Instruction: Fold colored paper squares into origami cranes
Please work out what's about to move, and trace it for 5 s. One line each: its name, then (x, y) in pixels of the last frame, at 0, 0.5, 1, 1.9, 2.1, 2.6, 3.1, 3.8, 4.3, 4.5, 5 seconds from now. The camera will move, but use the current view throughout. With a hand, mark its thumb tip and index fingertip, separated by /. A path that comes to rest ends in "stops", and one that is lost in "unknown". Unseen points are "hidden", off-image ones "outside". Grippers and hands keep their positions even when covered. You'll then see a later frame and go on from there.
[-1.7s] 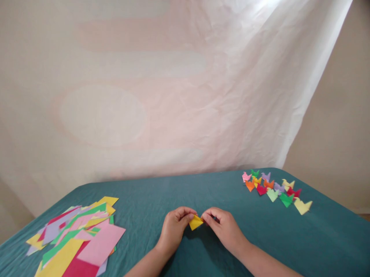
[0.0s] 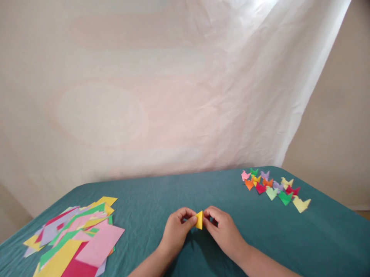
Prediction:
yellow folded origami paper: (199, 221) (196, 211) (198, 218) (200, 223) (201, 226) (200, 228) (199, 225) (199, 227) (198, 228) stops
left hand: (197, 217)/(197, 220) (189, 209)/(187, 213) (190, 216)/(190, 218) (192, 220)/(193, 215) (194, 225)/(196, 223) (194, 227)/(196, 222) (194, 224)/(194, 220) (190, 226)/(195, 221) (190, 226)/(194, 221) (190, 226)/(194, 222) (191, 223)/(193, 218)
right hand: (203, 219)/(205, 225) (206, 214)/(210, 221) (204, 222)/(198, 214) (207, 217)/(205, 221) (206, 219)/(203, 222) (205, 228)/(201, 223) (205, 223)/(202, 220) (206, 224)/(198, 221) (204, 225)/(196, 223) (202, 225)/(196, 225) (200, 227)/(200, 233)

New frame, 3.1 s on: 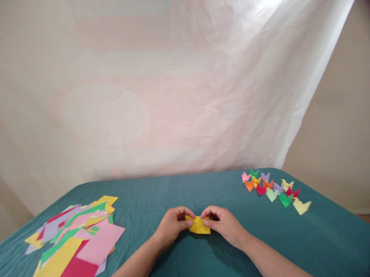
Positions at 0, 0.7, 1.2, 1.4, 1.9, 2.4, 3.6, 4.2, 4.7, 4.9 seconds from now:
yellow folded origami paper: (199, 225) (199, 227) (198, 228) (198, 229) (195, 229) (198, 219) (198, 222) (202, 235) stops
left hand: (195, 224)/(194, 220) (190, 226)/(195, 221) (190, 226)/(195, 221) (190, 226)/(195, 222) (191, 223)/(194, 218) (195, 222)/(196, 215) (194, 220)/(202, 220) (200, 224)/(202, 230) (197, 223)/(200, 227) (196, 221)/(199, 225)
right hand: (205, 223)/(202, 220) (206, 225)/(199, 222) (205, 225)/(197, 223) (203, 225)/(196, 225) (200, 227)/(200, 233) (204, 219)/(201, 223) (204, 220)/(202, 222) (204, 221)/(204, 224) stops

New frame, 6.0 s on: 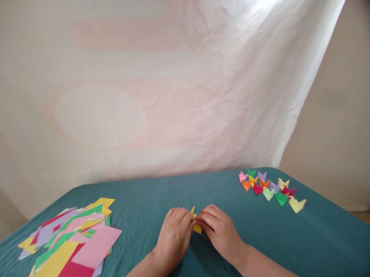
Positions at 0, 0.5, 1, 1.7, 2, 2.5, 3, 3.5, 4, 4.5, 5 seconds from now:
yellow folded origami paper: (195, 223) (198, 226) (197, 225) (198, 224) (198, 232) (196, 240) (200, 240) (198, 226) (198, 224) (195, 226) (194, 228)
left hand: (192, 222)/(194, 227) (192, 222)/(195, 223) (195, 224)/(199, 225) (196, 226)/(198, 225) (195, 225)/(195, 230) (198, 225)/(198, 231) (196, 222)/(194, 221) (198, 223)/(202, 216) (196, 220)/(201, 214) (193, 216)/(198, 213) (193, 216)/(197, 217)
right hand: (200, 221)/(196, 223) (203, 218)/(198, 221) (200, 220)/(198, 216) (205, 216)/(203, 220) (201, 225)/(201, 227) (199, 228)/(201, 231) (199, 227)/(201, 231) (200, 223)/(194, 222) (203, 218)/(201, 214) (202, 218)/(198, 215) (203, 215)/(199, 217)

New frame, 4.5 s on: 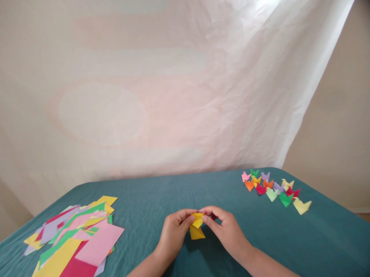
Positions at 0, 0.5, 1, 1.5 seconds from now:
yellow folded origami paper: (197, 226) (197, 228) (197, 239) (194, 237)
left hand: (195, 216)/(200, 213) (195, 216)/(199, 217) (195, 222)/(201, 227) (192, 221)/(196, 227)
right hand: (205, 218)/(201, 215) (205, 215)/(201, 217) (204, 224)/(203, 229) (203, 224)/(202, 230)

